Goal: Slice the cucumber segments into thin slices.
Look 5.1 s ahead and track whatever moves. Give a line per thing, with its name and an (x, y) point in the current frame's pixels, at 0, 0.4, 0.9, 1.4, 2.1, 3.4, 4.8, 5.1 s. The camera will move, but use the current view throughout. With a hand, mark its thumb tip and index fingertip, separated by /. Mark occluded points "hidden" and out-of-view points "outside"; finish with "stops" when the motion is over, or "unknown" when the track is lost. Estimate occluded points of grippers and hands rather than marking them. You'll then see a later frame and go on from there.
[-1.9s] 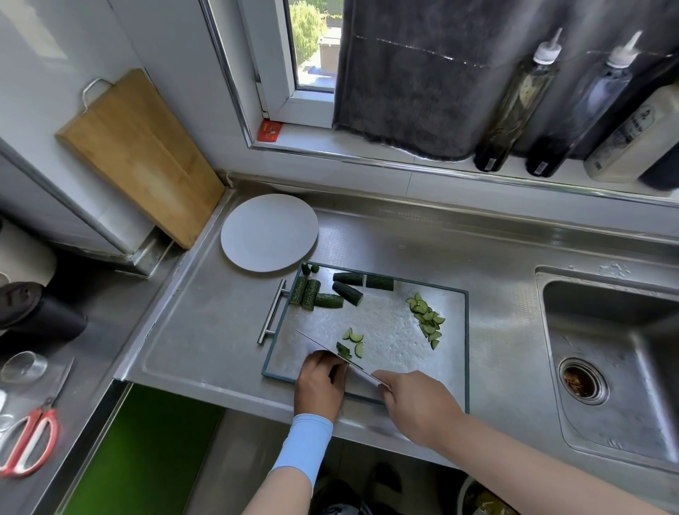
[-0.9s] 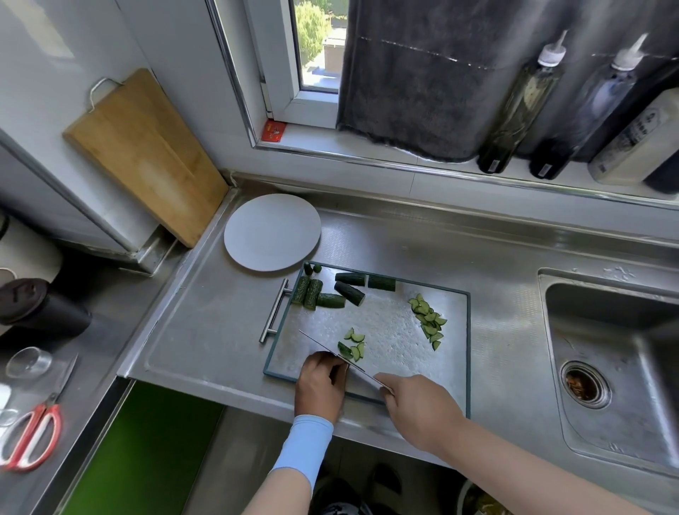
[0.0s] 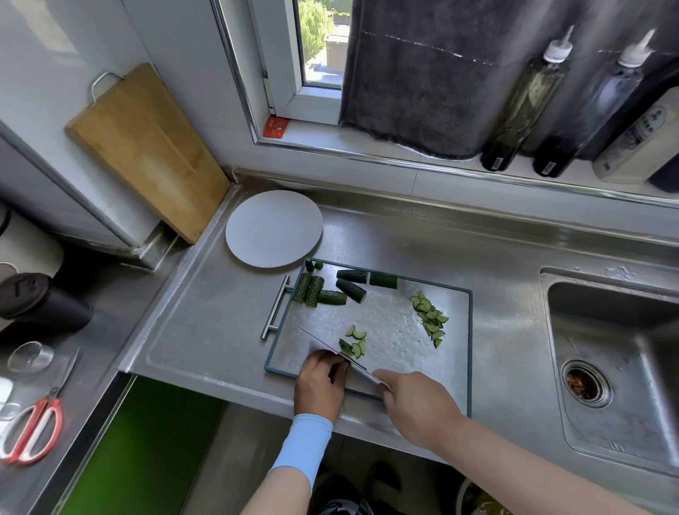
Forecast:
right hand: (387, 384)/(379, 388) (388, 384)/(380, 393) (379, 380)/(377, 392) (385, 383)/(374, 386) (378, 381)/(379, 395) (377, 382)/(371, 392) (381, 384)/(372, 390) (386, 386)/(389, 405)

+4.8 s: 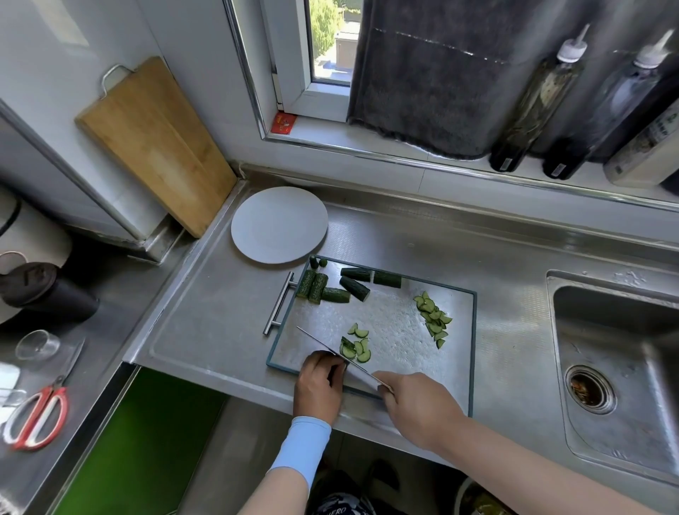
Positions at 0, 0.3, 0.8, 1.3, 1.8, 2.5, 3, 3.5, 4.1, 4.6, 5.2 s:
steel kitchen knife: (344, 358) (344, 357) (336, 352) (347, 360) (337, 354) (345, 360) (335, 355) (345, 359) (341, 358) (330, 351) (377, 332)
small batch of cucumber slices: (356, 344) (356, 344) (356, 344) (356, 344) (356, 344) (356, 344) (356, 344) (356, 344) (356, 344) (356, 344) (370, 341)
left hand: (339, 367)/(341, 363) (339, 368)/(342, 364) (337, 371)/(341, 364) (338, 368)/(339, 364) (340, 370)/(341, 364) (339, 370)/(340, 363) (339, 372)/(340, 365) (339, 371)/(339, 365) (339, 371)/(339, 366) (337, 373)/(338, 370) (353, 353)/(356, 350)
right hand: (382, 383)/(373, 388) (387, 385)/(390, 404) (378, 381)/(379, 398) (386, 384)/(377, 389) (379, 381)/(382, 398) (383, 384)/(377, 402) (375, 379)/(381, 398) (383, 385)/(393, 405) (380, 383)/(390, 403) (371, 378)/(372, 395) (412, 357)/(416, 380)

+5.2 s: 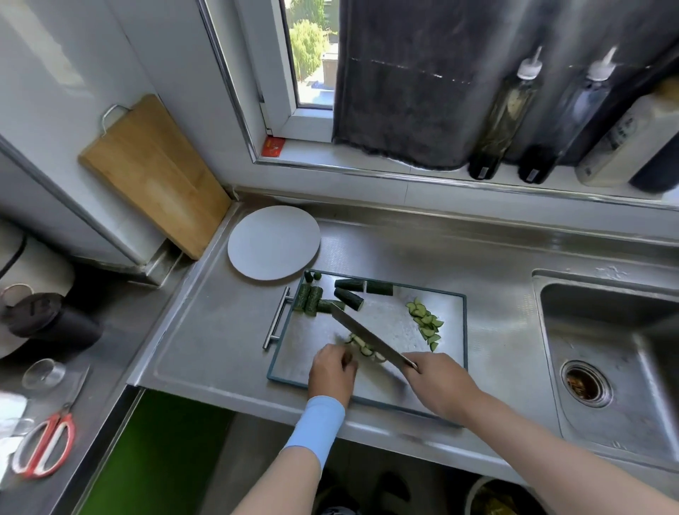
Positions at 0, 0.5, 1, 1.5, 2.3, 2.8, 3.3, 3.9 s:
steel kitchen knife: (371, 339) (381, 351) (379, 355) (368, 347) (339, 351) (396, 340) (423, 321) (436, 291)
small batch of cucumber slices: (365, 347) (369, 340) (376, 339) (366, 329) (362, 338) (388, 326) (411, 316) (407, 315)
left hand: (351, 361)/(353, 357) (334, 340)/(351, 346) (346, 343)/(375, 330) (335, 327)/(367, 322) (275, 305)/(289, 294) (337, 332)/(342, 318) (365, 325)/(368, 304) (379, 288)/(390, 271)
right hand: (405, 360)/(411, 382) (416, 357)/(412, 348) (411, 355)/(402, 347) (402, 348)/(394, 340) (366, 371)/(369, 376) (425, 368)/(427, 380) (449, 353)/(448, 367) (457, 321)/(454, 336)

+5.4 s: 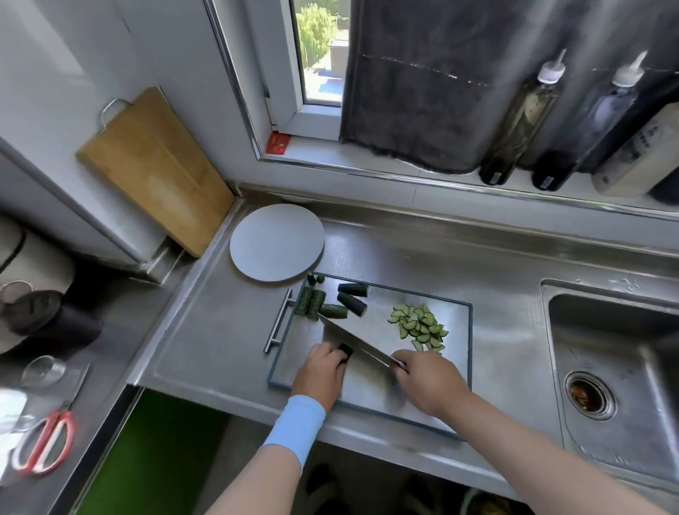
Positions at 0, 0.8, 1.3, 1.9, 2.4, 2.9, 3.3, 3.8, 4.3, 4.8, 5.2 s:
steel kitchen knife: (362, 343) (349, 358) (353, 359) (347, 349) (349, 360) (343, 353) (348, 356) (342, 354) stops
right hand: (398, 364)/(393, 374) (387, 373)/(378, 363) (392, 373)/(382, 365) (389, 372)/(384, 383) (389, 378)/(377, 370) (384, 374)/(374, 379) (383, 378)/(371, 368) (384, 378)/(370, 381) (379, 376)/(367, 370) (382, 379)/(369, 381) (380, 379)/(366, 376)

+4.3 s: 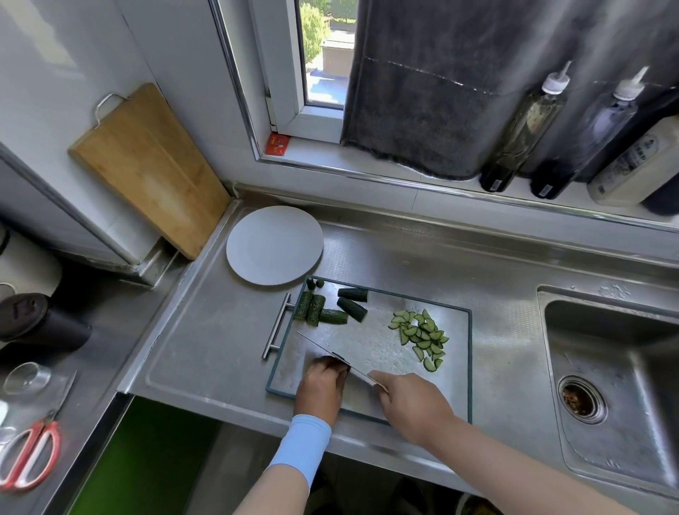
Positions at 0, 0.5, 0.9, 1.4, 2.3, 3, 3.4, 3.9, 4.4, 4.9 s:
right hand: (383, 384)/(370, 378) (385, 387)/(372, 388) (383, 387)/(369, 383) (383, 386)/(370, 377) (382, 387)/(371, 380) (383, 390)/(373, 395) (380, 387)/(369, 383) (382, 393)/(376, 402) (375, 388)/(363, 379) (381, 394)/(370, 400)

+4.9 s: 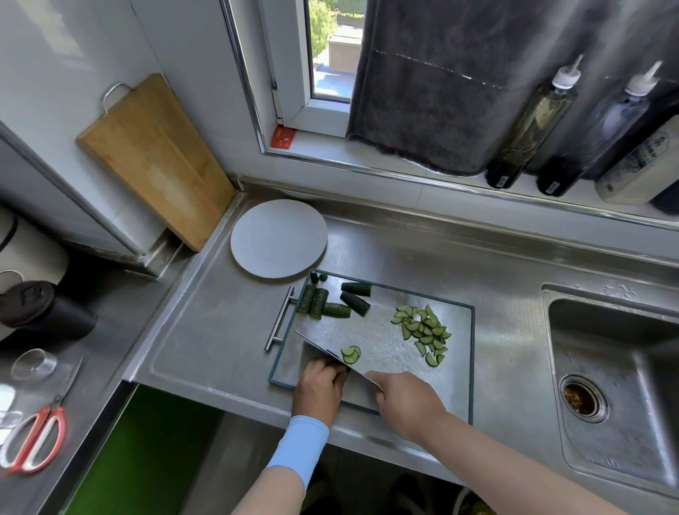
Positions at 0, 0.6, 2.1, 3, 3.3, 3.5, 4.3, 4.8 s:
dark green cucumber segment: (335, 366) (334, 366) (334, 369) (332, 370) (332, 371) (331, 374) (331, 376) (331, 380)
right hand: (382, 388)/(371, 393) (379, 387)/(369, 380) (376, 389)/(363, 397) (374, 391)/(359, 392) (381, 399)/(375, 415) (383, 401)/(379, 415) (376, 394)/(366, 392) (378, 398)/(375, 407)

